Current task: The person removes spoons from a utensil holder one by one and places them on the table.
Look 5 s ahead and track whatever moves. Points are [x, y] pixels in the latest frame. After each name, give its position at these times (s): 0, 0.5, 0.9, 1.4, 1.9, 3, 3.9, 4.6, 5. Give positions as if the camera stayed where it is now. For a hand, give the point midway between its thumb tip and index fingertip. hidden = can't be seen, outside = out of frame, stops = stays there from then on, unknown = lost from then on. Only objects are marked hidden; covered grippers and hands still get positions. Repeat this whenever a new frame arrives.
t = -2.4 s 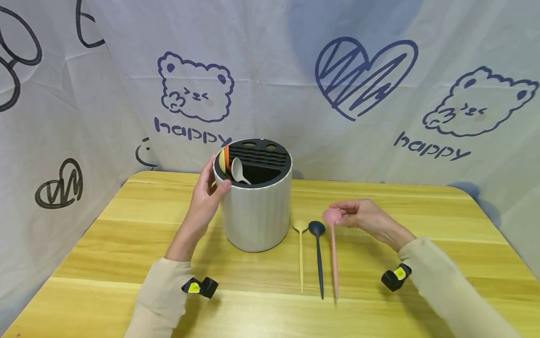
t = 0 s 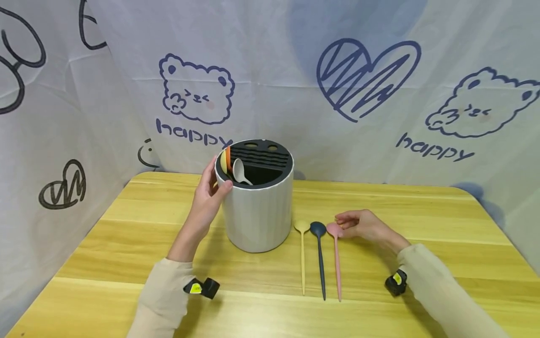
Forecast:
white spoon: [240, 173] [240, 173] [240, 173] [240, 173] [240, 173] [237, 172] [239, 171] [244, 170] [251, 161]
right hand: [331, 222] [336, 208] [322, 201] [300, 173] [271, 164] [236, 171] [238, 171] [247, 169] [252, 157]

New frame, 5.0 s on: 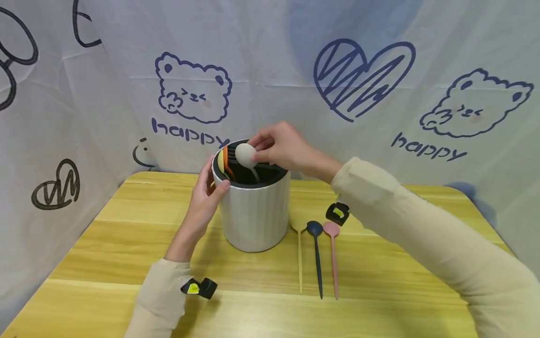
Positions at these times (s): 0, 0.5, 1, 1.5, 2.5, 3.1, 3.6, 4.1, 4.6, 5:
white spoon: [248, 160] [260, 147] [268, 134] [283, 118] [308, 144] [312, 169] [321, 193] [328, 211] [338, 227] [348, 243]
right hand: [249, 155] [260, 137] [272, 120] [290, 102] [313, 120] [314, 145] [320, 168] [324, 185] [332, 200] [338, 215]

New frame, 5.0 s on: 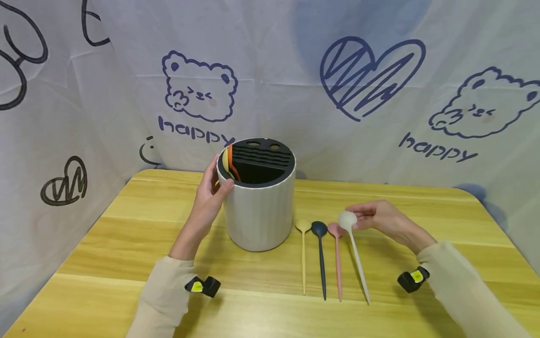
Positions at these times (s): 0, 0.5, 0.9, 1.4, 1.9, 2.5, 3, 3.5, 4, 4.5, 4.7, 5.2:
white spoon: [354, 244] [359, 251] [362, 251] [359, 254] [361, 259] stops
right hand: [343, 215] [348, 223] [350, 226] [350, 226] [351, 227] [349, 210] [310, 176] [263, 148] [238, 150] [231, 158] [233, 156] [237, 152]

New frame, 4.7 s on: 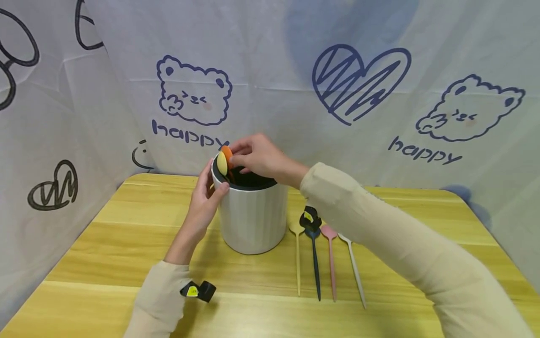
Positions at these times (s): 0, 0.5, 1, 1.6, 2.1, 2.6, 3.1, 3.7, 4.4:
orange spoon: [228, 157] [230, 156] [234, 162] [238, 161] [239, 146] [242, 137] [255, 123] [273, 146] [286, 192]
right hand: [228, 159] [232, 156] [237, 157] [241, 154] [242, 135] [247, 123] [262, 108] [279, 121] [286, 171]

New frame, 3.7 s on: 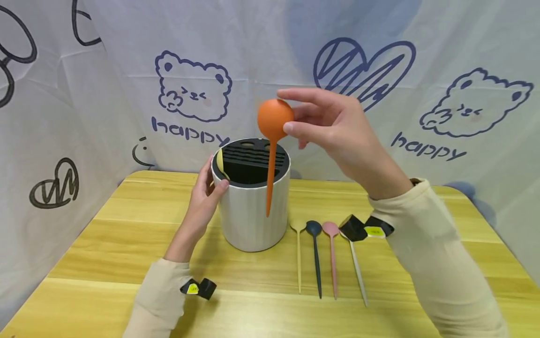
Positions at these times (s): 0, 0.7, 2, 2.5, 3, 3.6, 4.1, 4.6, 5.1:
orange spoon: [273, 144] [277, 202] [306, 232] [326, 235] [356, 242] [368, 247] [369, 248] [369, 253] [370, 254]
right hand: [279, 118] [287, 168] [305, 209] [327, 208] [351, 213] [361, 219] [362, 220] [359, 223] [358, 224]

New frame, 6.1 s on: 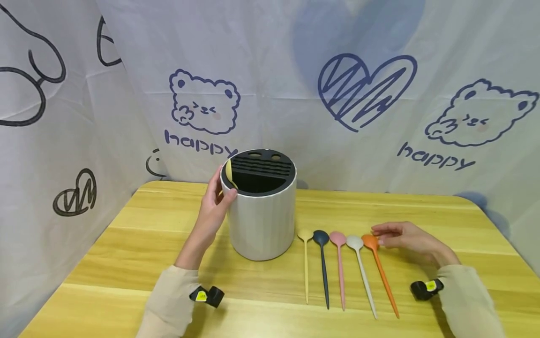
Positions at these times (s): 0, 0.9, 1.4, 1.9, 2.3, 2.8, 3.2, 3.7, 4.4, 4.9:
yellow spoon: [229, 172] [229, 172] [229, 172] [229, 172] [229, 172] [231, 171] [234, 168] [240, 159] [247, 144] [268, 133]
right hand: [368, 231] [334, 206] [282, 174] [245, 163] [234, 172] [232, 171] [236, 165] [242, 149] [251, 130] [277, 118]

